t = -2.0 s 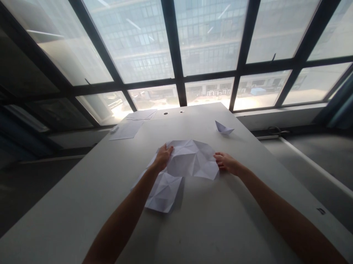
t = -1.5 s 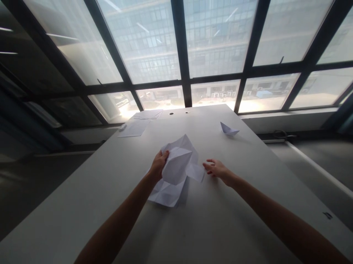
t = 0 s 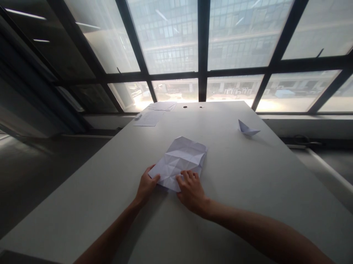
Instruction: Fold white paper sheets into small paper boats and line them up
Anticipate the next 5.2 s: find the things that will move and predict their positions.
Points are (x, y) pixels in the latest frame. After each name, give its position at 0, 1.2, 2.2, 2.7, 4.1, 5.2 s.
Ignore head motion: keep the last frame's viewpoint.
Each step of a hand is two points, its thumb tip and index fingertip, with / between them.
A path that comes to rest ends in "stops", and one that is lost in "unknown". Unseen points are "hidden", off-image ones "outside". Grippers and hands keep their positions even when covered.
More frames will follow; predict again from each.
creased white paper sheet: (181, 164) (179, 169) (184, 167) (170, 166) (162, 167) (162, 167)
white paper boat sheet: (248, 130) (248, 130) (248, 130) (248, 130) (245, 129) (217, 161)
left hand: (160, 174)/(157, 166) (155, 176)/(155, 165) (187, 150)/(185, 144) (194, 152)/(194, 145) (206, 145)/(209, 144) (214, 151)/(214, 150)
right hand: (177, 192)/(178, 182) (178, 168)/(180, 157) (174, 211)/(171, 191) (174, 224)/(171, 199) (252, 135)/(252, 131) (222, 150)/(220, 150)

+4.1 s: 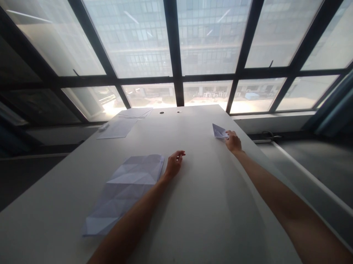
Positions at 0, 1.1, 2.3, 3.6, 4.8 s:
white paper boat sheet: (220, 133) (194, 170) (196, 173) (201, 159) (202, 163)
left hand: (182, 155)/(185, 153) (190, 161)/(190, 159) (193, 166)/(199, 161) (191, 167)/(189, 148) (191, 162)/(189, 149)
right hand: (226, 139)/(225, 134) (198, 158)/(196, 158) (199, 162)/(200, 165) (209, 154)/(209, 153) (215, 152)/(216, 154)

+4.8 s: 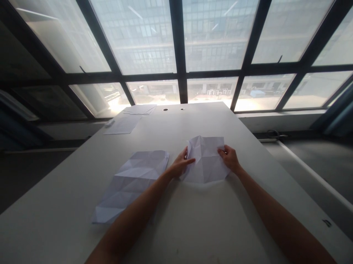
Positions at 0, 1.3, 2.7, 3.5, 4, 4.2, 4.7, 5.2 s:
white paper boat sheet: (206, 160) (211, 178) (209, 180) (209, 179) (209, 179) (209, 178) (209, 178) (209, 175)
left hand: (195, 159)/(193, 146) (205, 176)/(207, 165) (199, 169)/(200, 158) unknown
right hand: (219, 150)/(219, 152) (215, 160)/(212, 153) (214, 162)/(215, 153) unknown

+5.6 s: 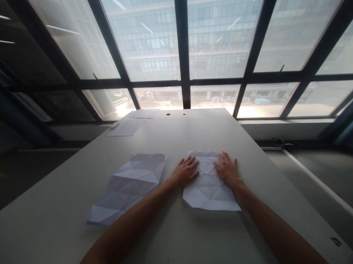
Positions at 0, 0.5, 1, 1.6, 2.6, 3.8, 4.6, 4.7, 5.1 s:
white paper boat sheet: (208, 180) (207, 181) (208, 179) (204, 170) (205, 171) (206, 176) (207, 177) (207, 178) (207, 181)
left hand: (198, 173)/(199, 162) (199, 175)/(200, 162) (199, 173)/(200, 161) (200, 172)/(202, 163) (202, 174)/(202, 161) (201, 175)/(202, 162) (202, 177)/(204, 164) (202, 178)/(205, 165) (202, 181)/(207, 167)
right hand: (218, 162)/(220, 154) (204, 171)/(205, 160) (217, 159)/(219, 150) (206, 168)/(206, 158) (203, 173)/(200, 161) (204, 173)/(201, 161) (213, 162)/(213, 153) (209, 165)/(207, 155) (208, 167)/(208, 158)

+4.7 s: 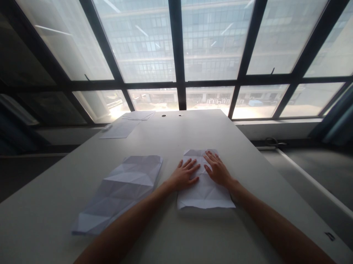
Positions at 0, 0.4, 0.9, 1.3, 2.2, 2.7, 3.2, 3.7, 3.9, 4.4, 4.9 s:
white paper boat sheet: (204, 179) (204, 183) (204, 189) (203, 193) (203, 192) (202, 193) (202, 191) (200, 187) (202, 183) (204, 177) (204, 170)
left hand: (198, 179)/(201, 165) (199, 182)/(203, 167) (197, 171)/(198, 165) (198, 176)/(200, 162) stops
right hand: (206, 166)/(203, 156) (205, 167)/(205, 158) (206, 168)/(206, 158) (201, 174)/(196, 162) (207, 166)/(204, 156) (201, 172)/(200, 161) (213, 163)/(213, 155) (200, 175)/(195, 164) (202, 173)/(198, 162) (203, 170)/(201, 162) (203, 170)/(202, 160)

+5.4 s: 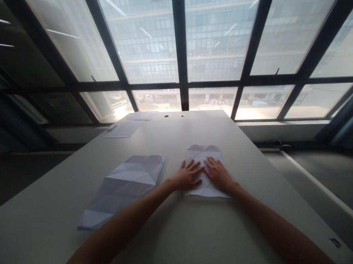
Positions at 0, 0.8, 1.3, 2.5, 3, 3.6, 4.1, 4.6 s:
creased white paper sheet: (125, 188) (117, 196) (105, 214) stops
white paper boat sheet: (205, 171) (204, 173) (201, 173) (204, 184) stops
left hand: (201, 182)/(205, 168) (199, 174)/(205, 167) (193, 179)/(196, 168) (200, 195)/(201, 176) stops
right hand: (205, 170)/(204, 161) (204, 171)/(203, 161) (202, 173)/(200, 162) (206, 186)/(200, 174) (203, 191)/(196, 176) (210, 180)/(210, 169) (203, 190)/(198, 175) (211, 179)/(211, 168)

